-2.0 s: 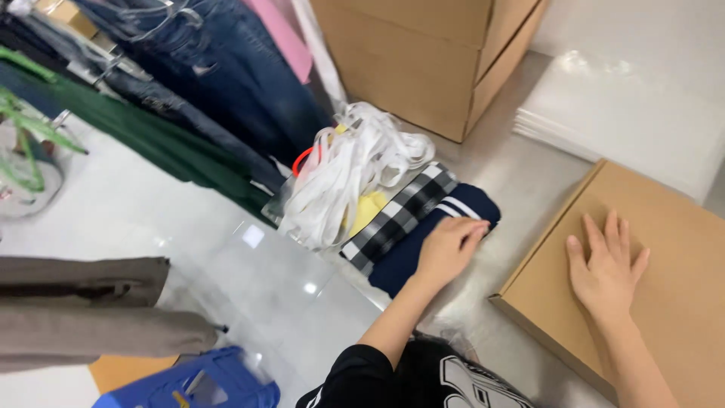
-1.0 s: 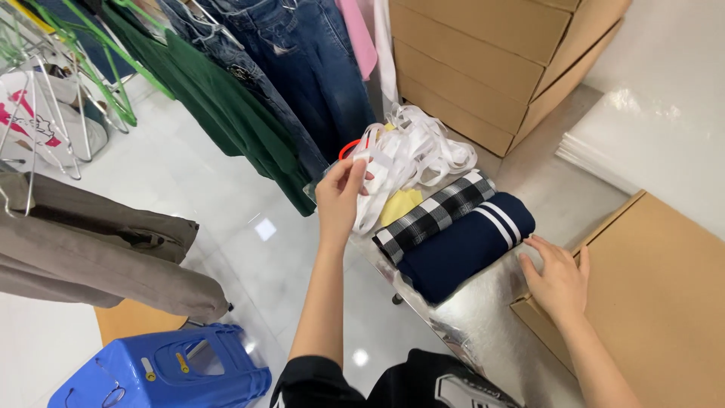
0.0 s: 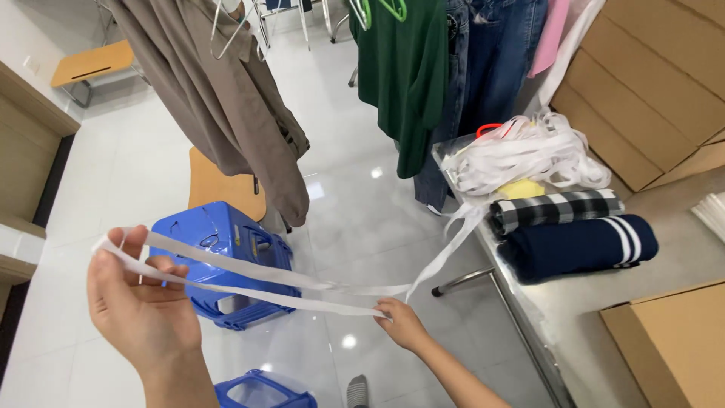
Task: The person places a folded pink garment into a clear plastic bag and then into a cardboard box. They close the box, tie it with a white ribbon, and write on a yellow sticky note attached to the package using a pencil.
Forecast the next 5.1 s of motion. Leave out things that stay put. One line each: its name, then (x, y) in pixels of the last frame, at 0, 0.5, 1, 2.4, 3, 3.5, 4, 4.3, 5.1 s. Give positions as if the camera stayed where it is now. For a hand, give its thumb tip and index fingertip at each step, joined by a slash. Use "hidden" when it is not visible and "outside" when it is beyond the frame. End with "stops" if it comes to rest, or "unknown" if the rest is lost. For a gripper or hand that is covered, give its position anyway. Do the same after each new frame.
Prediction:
flat brown cardboard box: (674, 351) (674, 351) (674, 351) (674, 351) (674, 351) (674, 351) (674, 351) (674, 351) outside
white ribbon: (272, 289) (231, 279) (251, 262) (323, 300) outside outside outside outside outside
left hand: (108, 255)/(123, 233) (149, 256)/(162, 232) (239, 262)/(252, 248) (317, 288)/(312, 303) (511, 348)/(495, 341) (621, 330)/(607, 324) (675, 284)/(661, 282) (679, 272)/(666, 274) (671, 285)/(661, 290)
right hand: (376, 317)/(371, 311) (320, 294)/(318, 292) (265, 236)/(249, 260) (325, 301)/(325, 314) outside outside outside outside outside

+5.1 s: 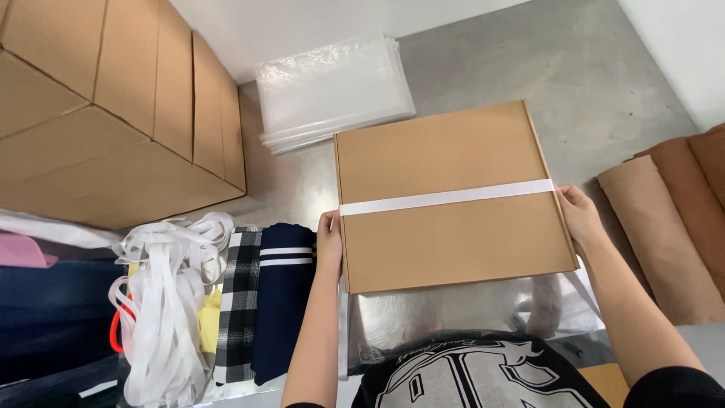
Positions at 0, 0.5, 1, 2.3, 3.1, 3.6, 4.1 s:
flat brown cardboard box: (447, 198) (456, 207) (489, 169) (459, 171) stops
white ribbon: (447, 197) (453, 201) (339, 301) (552, 195) (445, 234) (455, 234) (457, 240)
left hand: (338, 212)/(343, 220) (343, 218)/(342, 227) (325, 228)/(329, 217) (328, 245)/(331, 237) (449, 242)/(454, 228) (473, 230)/(458, 258) (473, 264)/(467, 234)
right hand: (551, 186)/(551, 199) (559, 193)/(564, 205) (589, 180)/(591, 165) (531, 197)/(536, 214) (449, 230)/(451, 235) (455, 247)/(448, 239) (462, 243)/(468, 248)

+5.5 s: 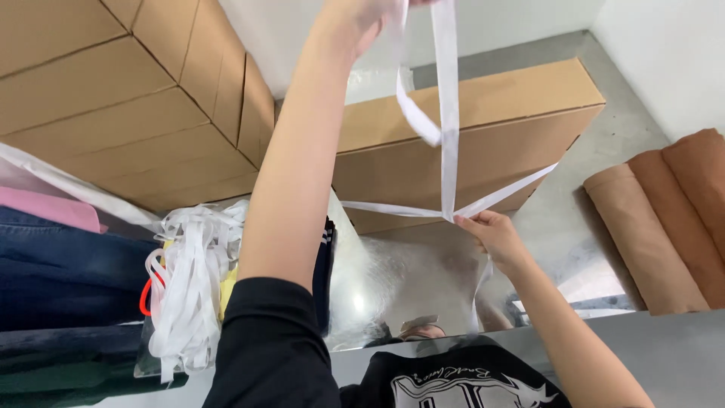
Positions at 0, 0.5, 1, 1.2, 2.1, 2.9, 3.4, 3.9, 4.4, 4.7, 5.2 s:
flat brown cardboard box: (453, 150) (453, 150) (453, 150) (453, 150) (453, 150) (452, 146) (466, 146) (461, 137) (477, 211) (492, 238) (446, 228)
white ribbon: (449, 213) (445, 218) (444, 221) (451, 216) (442, 200) (443, 198) (450, 196) (440, 183) (422, 262) (419, 274) (445, 190)
right hand: (455, 217)/(460, 225) (457, 219)/(461, 228) (456, 222)/(462, 228) (457, 221)/(463, 229) (433, 218)/(434, 227) (427, 225)/(425, 234) (431, 240)/(424, 244) (463, 226)/(451, 226) (506, 184)/(480, 181) (528, 158)/(493, 153) (509, 130)/(473, 119)

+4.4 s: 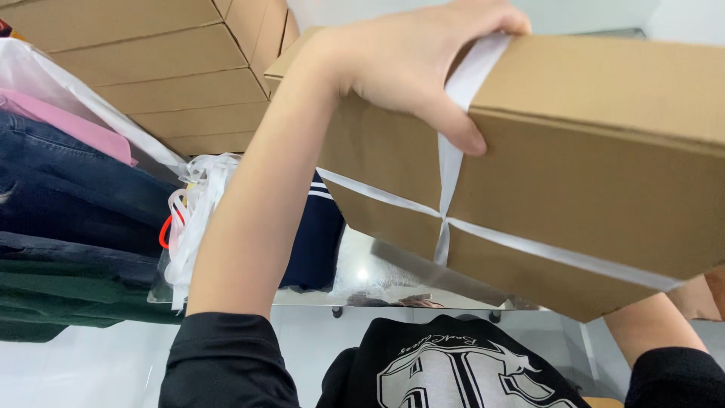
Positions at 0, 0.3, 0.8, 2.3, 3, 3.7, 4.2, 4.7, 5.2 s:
flat brown cardboard box: (510, 170) (521, 199) (474, 187) (464, 193) (467, 189) stops
white ribbon: (444, 218) (440, 230) (478, 152) (468, 193) (476, 188) (477, 190) stops
left hand: (474, 149)/(522, 56) (471, 231)/(531, 132) (443, 224)/(474, 202) (462, 252)/(469, 238) (474, 226)/(475, 208) (473, 205)/(476, 186) (470, 194)/(468, 171) stops
right hand: (538, 161)/(511, 156) (567, 134)/(530, 127) (554, 97)/(517, 87) (494, 276)/(479, 280) (485, 174)/(490, 143) (453, 126)/(458, 124) (491, 136)/(486, 120) (473, 145)/(462, 134) (479, 138)/(468, 139)

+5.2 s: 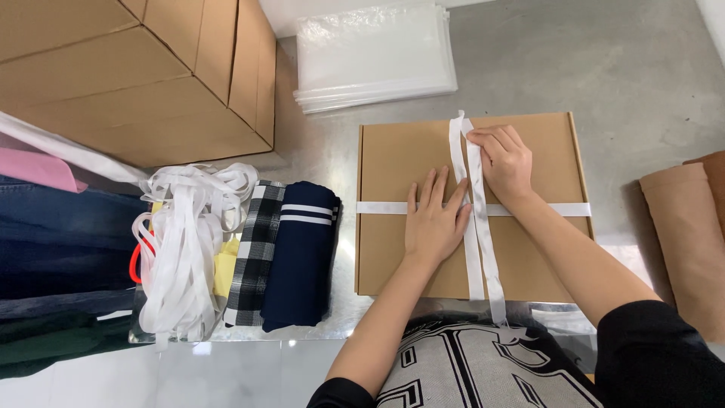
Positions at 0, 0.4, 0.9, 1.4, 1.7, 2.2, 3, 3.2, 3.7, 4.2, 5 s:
left hand: (470, 206)/(466, 182) (476, 208)/(465, 184) (478, 210)/(464, 185) (483, 219)/(460, 179) (489, 229)/(472, 184) (495, 236)/(465, 180) (451, 205)/(445, 185) (452, 206)/(445, 187) (454, 207)/(449, 193) (459, 211)/(452, 194) (478, 220)/(474, 217)
right hand: (483, 140)/(470, 142) (476, 156)/(464, 160) (485, 243)/(472, 239) (590, 214)/(588, 214) (579, 206)/(574, 218) (579, 200)/(569, 210) (489, 252)/(492, 251) (525, 171)/(525, 166) (498, 170)/(499, 166) (496, 160)/(496, 162) (500, 194)/(501, 175)

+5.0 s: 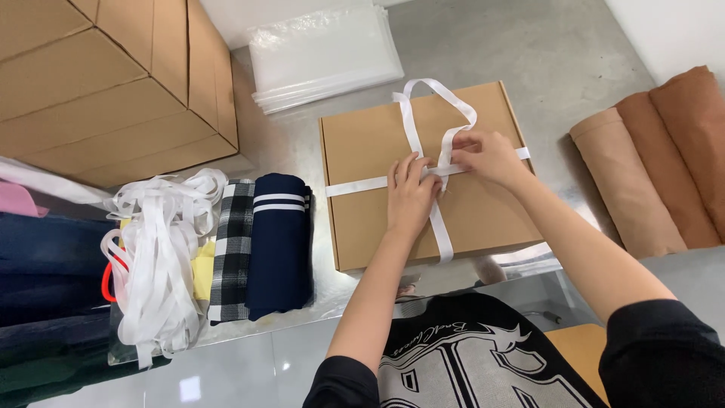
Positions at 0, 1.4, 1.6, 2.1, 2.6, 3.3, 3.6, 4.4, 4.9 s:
left hand: (439, 188)/(435, 185) (442, 198)/(431, 199) (447, 215)/(435, 213) (418, 217)/(415, 212) (417, 197)/(422, 186) (423, 161)/(411, 142) (425, 131)/(419, 128) (463, 199)/(441, 184) (452, 194)/(444, 200)
right hand: (453, 158)/(451, 142) (476, 200)/(468, 202) (451, 193)/(445, 174) (442, 164)/(428, 170) (473, 207)/(451, 207) (440, 186)/(426, 186) (441, 176)/(445, 156) (443, 93)/(436, 100) (448, 88)/(439, 100)

